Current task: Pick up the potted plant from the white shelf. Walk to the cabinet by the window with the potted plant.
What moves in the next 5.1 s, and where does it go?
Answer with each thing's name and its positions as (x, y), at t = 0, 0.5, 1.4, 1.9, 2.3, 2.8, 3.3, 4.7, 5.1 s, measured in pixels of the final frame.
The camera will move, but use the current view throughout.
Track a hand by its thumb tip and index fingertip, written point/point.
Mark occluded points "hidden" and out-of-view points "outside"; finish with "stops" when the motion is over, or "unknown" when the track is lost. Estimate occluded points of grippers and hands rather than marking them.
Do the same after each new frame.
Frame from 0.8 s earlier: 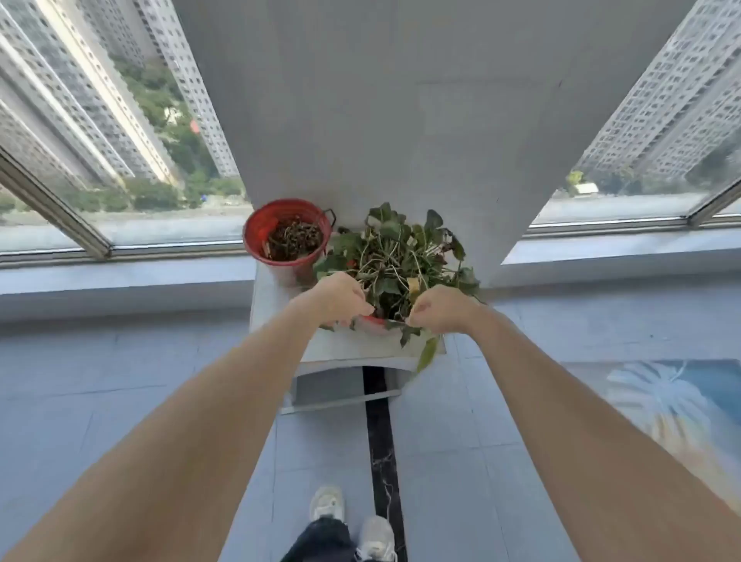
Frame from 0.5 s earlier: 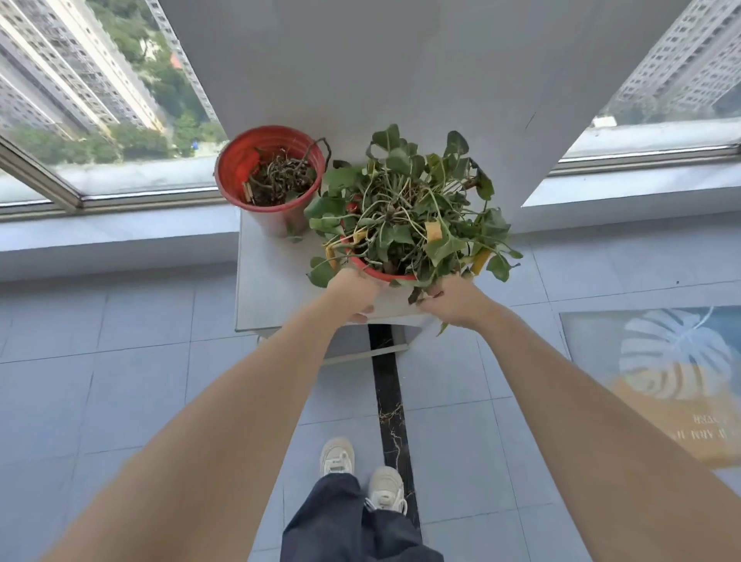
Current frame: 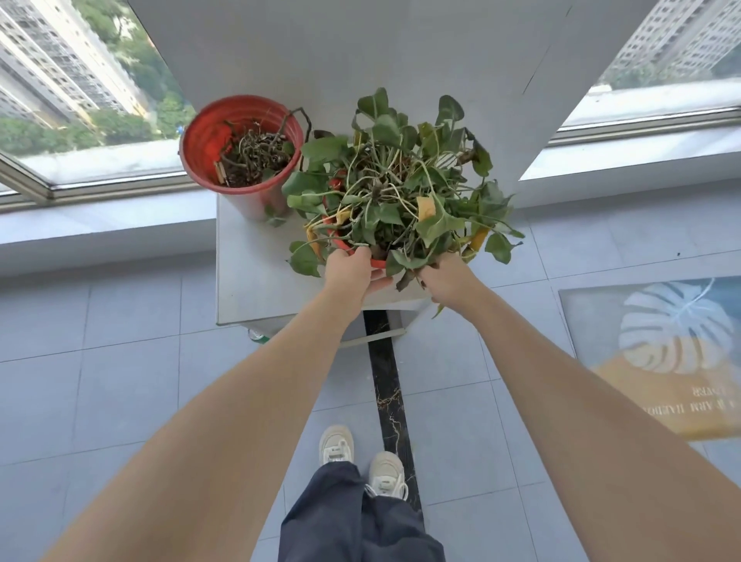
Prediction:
leafy plant in red pot: (394, 214) (408, 135) hidden hidden hidden hidden hidden hidden hidden
left hand: (366, 257)/(375, 251) (354, 165)/(358, 166) unknown
right hand: (411, 266)/(418, 274) (449, 210)/(438, 183) unknown

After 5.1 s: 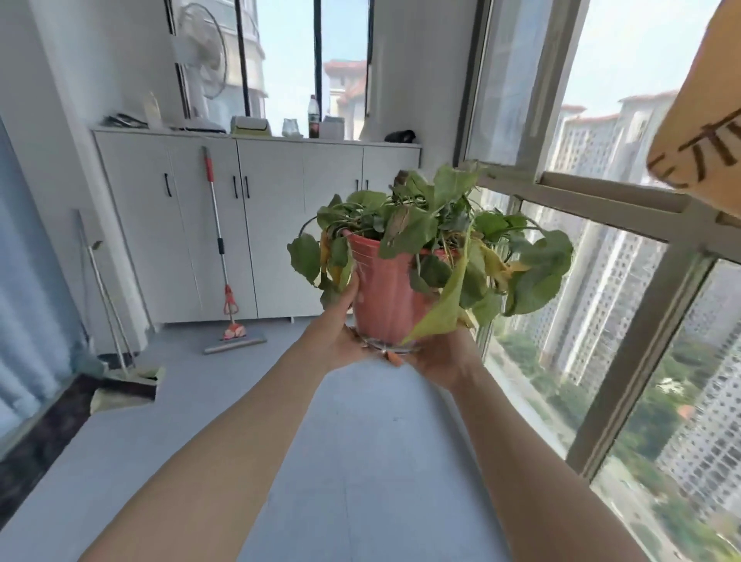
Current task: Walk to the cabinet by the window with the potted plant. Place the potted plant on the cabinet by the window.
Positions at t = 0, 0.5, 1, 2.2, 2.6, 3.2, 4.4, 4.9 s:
leafy plant in red pot: (401, 272) (366, 199) (349, 163) (362, 124) (360, 118) (358, 119) stops
left hand: (368, 273)/(377, 293) (344, 195)/(352, 211) (335, 162)/(340, 176) (354, 124)/(357, 135) (352, 117)/(355, 128) (350, 119)/(354, 128) (350, 136)/(350, 134) (353, 135)/(349, 136)
right hand: (431, 300)/(399, 307) (384, 222)/(368, 223) (365, 171)/(350, 179) (368, 136)/(365, 137) (365, 129)/(362, 131) (363, 128)/(363, 128) (360, 134)/(362, 132) (357, 135)/(361, 136)

